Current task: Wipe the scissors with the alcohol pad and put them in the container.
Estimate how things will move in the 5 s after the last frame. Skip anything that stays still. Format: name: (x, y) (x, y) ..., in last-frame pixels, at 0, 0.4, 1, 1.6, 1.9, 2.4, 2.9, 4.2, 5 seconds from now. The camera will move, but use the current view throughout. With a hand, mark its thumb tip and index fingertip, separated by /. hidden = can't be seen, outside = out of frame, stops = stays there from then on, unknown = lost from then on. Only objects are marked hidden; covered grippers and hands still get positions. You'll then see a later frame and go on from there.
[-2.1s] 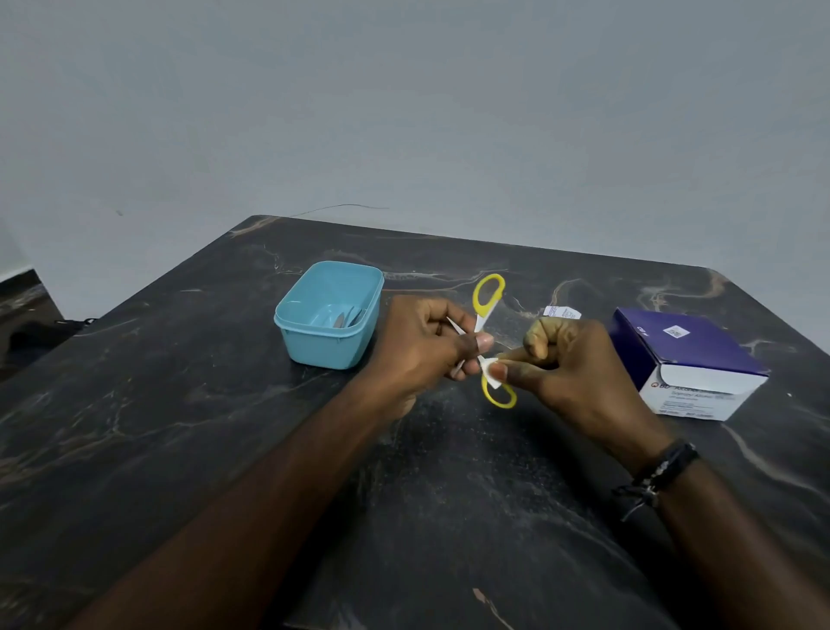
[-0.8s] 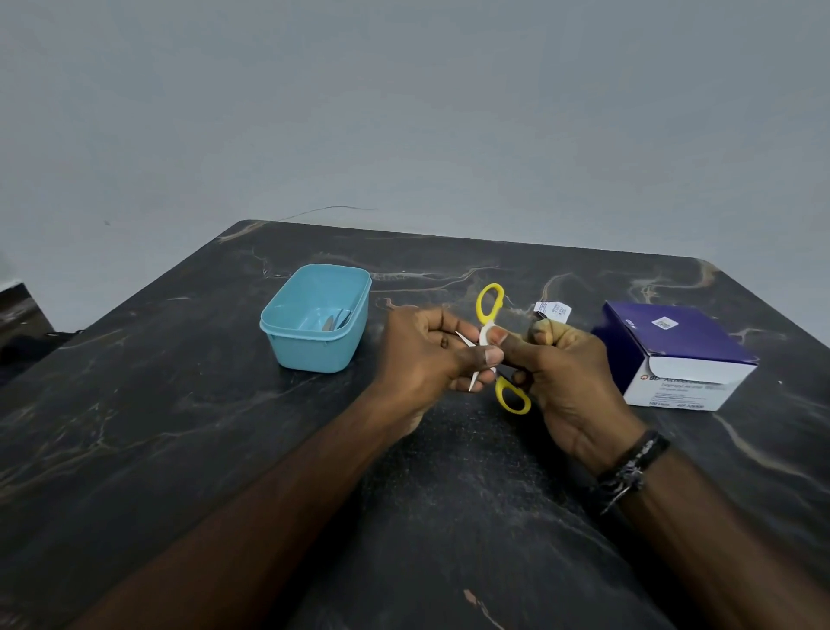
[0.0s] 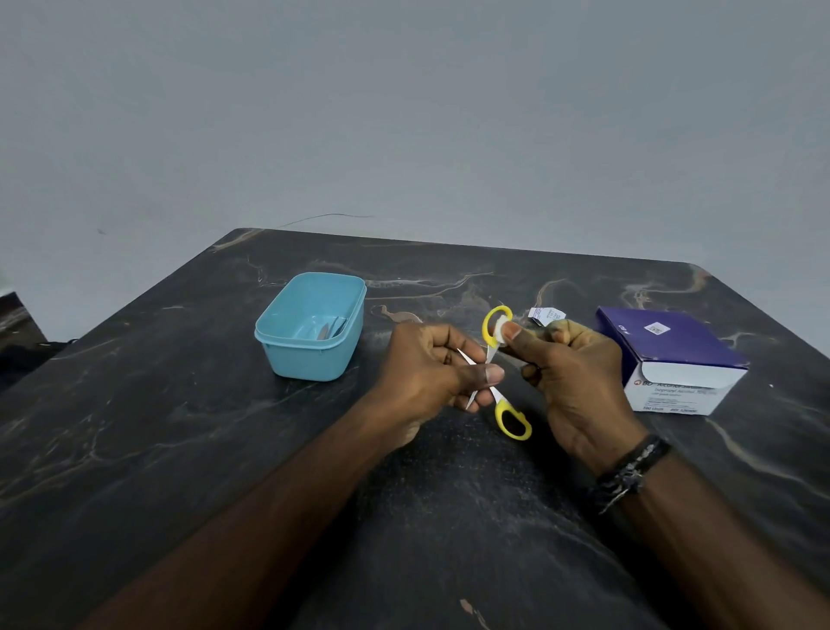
small yellow-handled scissors: (495, 373) (491, 372) (484, 353) (453, 338) (444, 337) (436, 345) (448, 361) (455, 370) (464, 374)
white alcohol pad: (502, 330) (496, 333) (519, 329) (494, 341) (496, 340) (472, 376) (464, 378) (461, 371) (464, 363)
left hand: (498, 374)/(479, 361) (496, 372)/(478, 360) (483, 341)/(454, 321) (448, 313)/(418, 291) (448, 311)/(415, 286) (446, 314)/(414, 290) (463, 328)/(443, 316) (471, 335)/(454, 327) (461, 324)/(473, 334)
right hand: (500, 326)/(554, 342) (497, 329)/(535, 336) (520, 322)/(567, 332) (493, 338)/(541, 341) (494, 334)/(539, 344) (469, 371)/(515, 360) (462, 374)/(507, 360) (463, 366)/(506, 359) (469, 361)/(518, 360)

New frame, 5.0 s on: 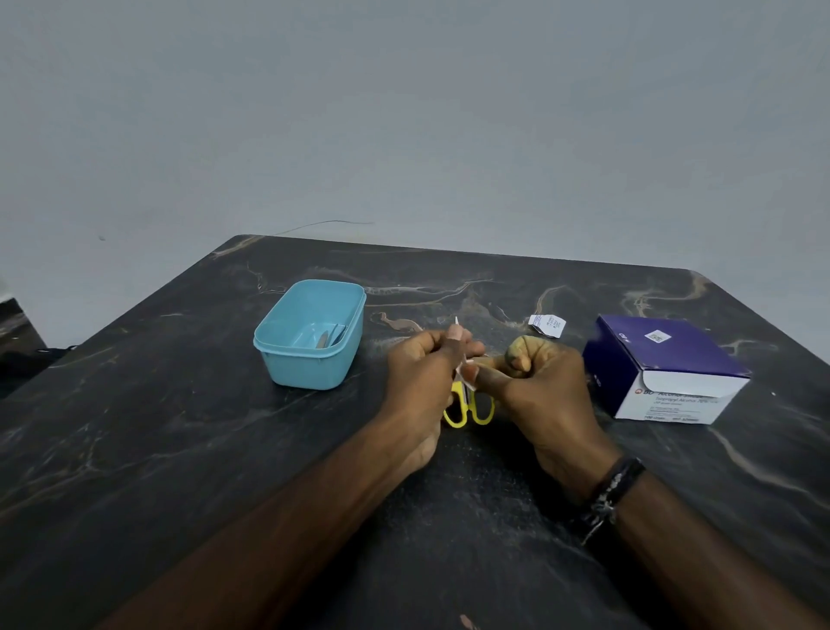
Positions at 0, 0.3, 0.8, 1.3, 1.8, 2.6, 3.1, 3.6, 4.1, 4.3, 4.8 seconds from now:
small yellow-handled scissors: (464, 383) (501, 342) (512, 360) (521, 368) (524, 370) (452, 330) (471, 349) (478, 344) (382, 240) (325, 222) (335, 307)
white alcohol pad: (464, 372) (507, 337) (524, 325) (540, 316) (551, 313) (467, 389) (471, 366) (500, 343) (502, 344) (492, 349) (501, 343)
left hand: (461, 332)/(473, 342) (505, 375)/(499, 354) (515, 395)/(513, 380) (519, 402)/(520, 388) (522, 404)/(521, 387) (435, 305)/(420, 292) (463, 323)/(449, 311) (462, 323)/(450, 314) (360, 239)/(347, 222) (302, 201)/(302, 183) (319, 273)/(307, 278)
right hand: (469, 369)/(518, 369) (511, 333)/(554, 349) (529, 318)/(580, 347) (542, 308)/(590, 335) (553, 306)/(608, 329) (466, 383)/(520, 374) (473, 360)/(528, 364) (505, 334)/(556, 350) (506, 335)/(552, 357) (496, 339)/(543, 358) (504, 334)/(552, 359)

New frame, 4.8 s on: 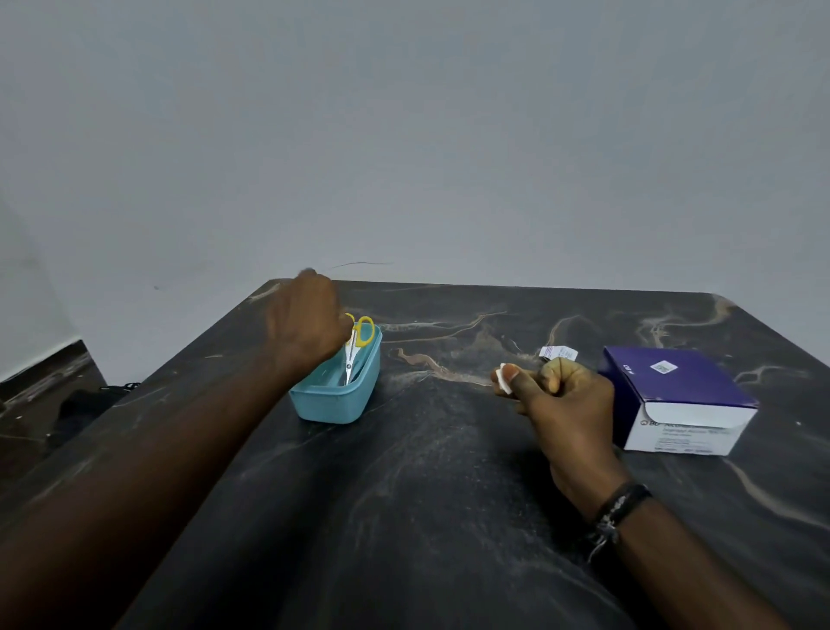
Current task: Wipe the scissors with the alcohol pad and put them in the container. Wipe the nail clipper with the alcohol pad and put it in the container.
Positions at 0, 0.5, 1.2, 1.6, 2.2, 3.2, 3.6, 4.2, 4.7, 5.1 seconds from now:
small yellow-handled scissors: (353, 347) (338, 376) stops
white alcohol pad: (503, 378) (573, 340) (577, 334) (571, 338) (509, 368) (476, 399) (478, 411) (494, 405) (498, 370) (506, 378)
silver nail clipper: (548, 413) (548, 413) (552, 408) (548, 400) (480, 383) (463, 383) (469, 388) (463, 425) (482, 408) (468, 383)
left hand: (338, 317)/(327, 322) (319, 348)/(317, 338) (539, 397)/(528, 396) (540, 393)/(531, 402) (488, 386)/(481, 365) (475, 384)/(474, 364) (474, 387)/(480, 369) (465, 433)/(474, 434) (479, 407)/(489, 425) (471, 375)/(488, 387)
right hand: (507, 369)/(551, 393) (584, 332)/(598, 342) (586, 330)/(594, 327) (576, 333)/(586, 330) (516, 368)/(515, 359) (473, 395)/(473, 397) (472, 403)/(472, 410) (491, 407)/(492, 414) (504, 378)/(493, 370) (512, 376)/(509, 361)

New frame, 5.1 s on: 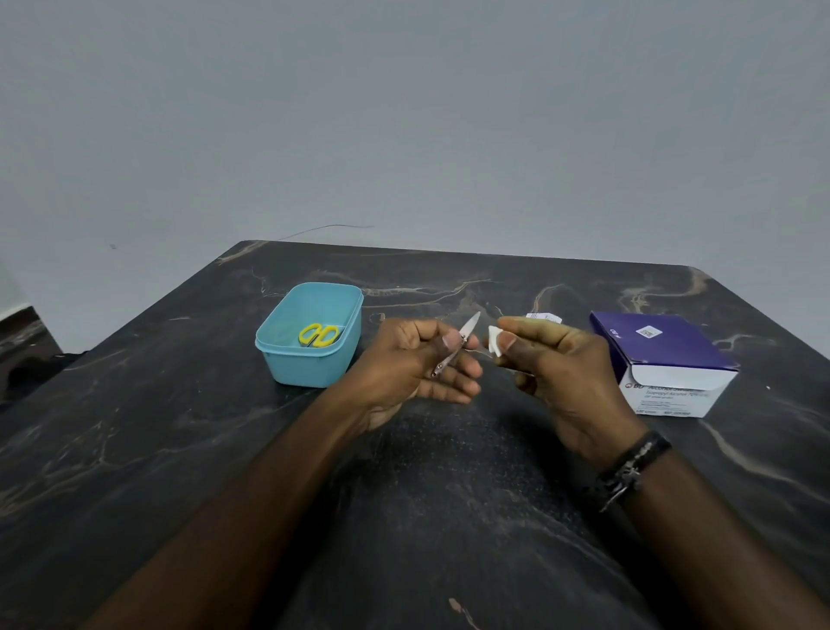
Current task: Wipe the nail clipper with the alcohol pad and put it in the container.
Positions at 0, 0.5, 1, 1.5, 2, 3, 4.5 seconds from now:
white alcohol pad: (494, 340) (503, 330) (510, 328) (502, 332) (487, 341) (492, 335) (472, 354)
silver nail clipper: (455, 344) (476, 359) (483, 362) (482, 367) (475, 367) (478, 364) (454, 319)
left hand: (458, 337)/(476, 350) (478, 355)/(492, 363) (486, 361)/(498, 366) (485, 366)/(497, 371) (483, 359)/(487, 374) (483, 360)/(487, 372) (465, 323)/(464, 332)
right hand: (500, 338)/(498, 323) (506, 331)/(504, 321) (513, 330)/(511, 319) (506, 336)/(504, 326) (483, 344)/(492, 331) (487, 339)/(499, 325) (467, 364)/(478, 339)

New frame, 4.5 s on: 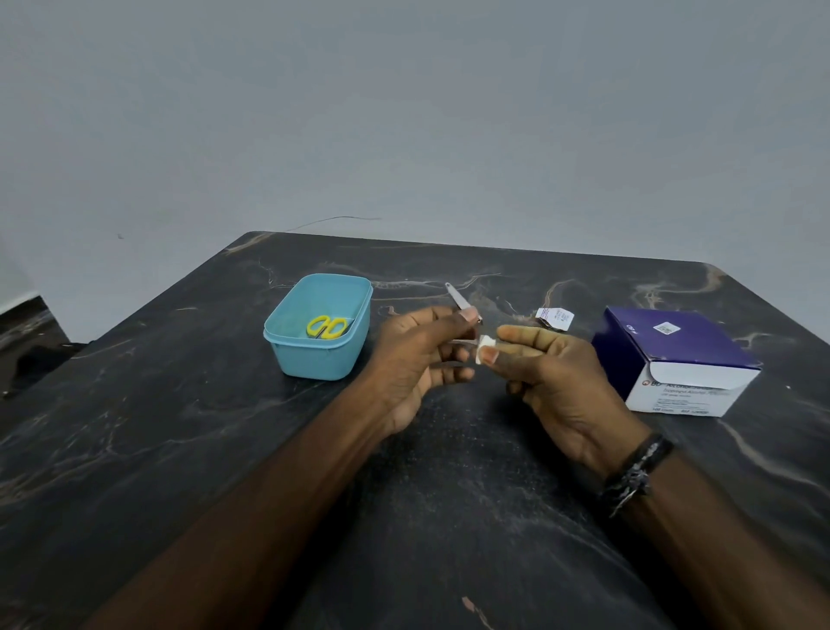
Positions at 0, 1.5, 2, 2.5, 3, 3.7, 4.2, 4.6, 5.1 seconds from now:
white alcohol pad: (485, 348) (505, 329) (510, 327) (509, 329) (510, 332) (525, 329) (506, 337) (524, 330) (505, 337)
silver nail clipper: (467, 312) (494, 319) (498, 318) (505, 324) (507, 338) (515, 349) (504, 342) (515, 347) (503, 341)
left hand: (478, 316)/(478, 326) (480, 338)/(481, 324) (484, 338)/(484, 324) (491, 347)/(490, 335) (500, 359)/(487, 329) (511, 368)/(502, 335) (499, 362)/(488, 329) (507, 367)/(500, 339) (499, 359)/(488, 330)
right hand: (480, 359)/(491, 333) (510, 332)/(512, 323) (516, 329)/(517, 321) (512, 331)/(512, 320) (506, 329)/(521, 316) (518, 327)/(531, 312) (500, 340)/(515, 322) (518, 327)/(530, 314) (500, 337)/(511, 321)

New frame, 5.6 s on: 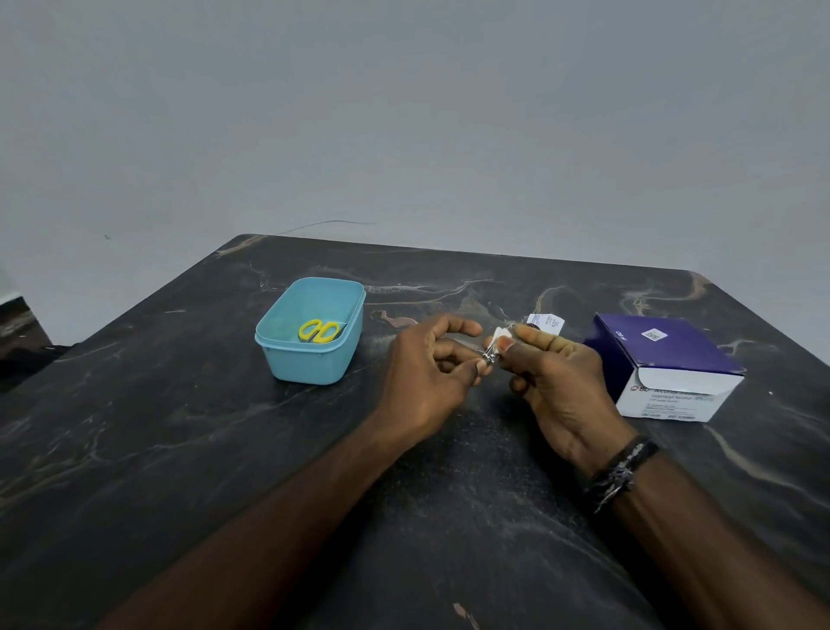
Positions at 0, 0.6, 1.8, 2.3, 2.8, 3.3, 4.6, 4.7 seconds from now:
white alcohol pad: (501, 340) (501, 339) (468, 364) (473, 357) (469, 366) (490, 348) (472, 353) (470, 354)
silver nail clipper: (494, 348) (475, 337) (463, 339) (469, 346) (460, 337) (468, 327) (463, 341) (457, 332)
left hand: (485, 363)/(479, 334) (444, 332)/(461, 325) (466, 329)/(455, 313) (474, 335)/(460, 317) (460, 325)/(450, 301) (450, 313)/(448, 311) (471, 326)/(471, 333) (460, 316)/(462, 325)
right hand: (496, 345)/(506, 328) (496, 343)/(512, 325) (462, 362)/(476, 341) (469, 356)/(483, 335) (464, 367)/(476, 347) (488, 347)/(495, 331) (467, 356)/(479, 343) (469, 360)/(478, 347)

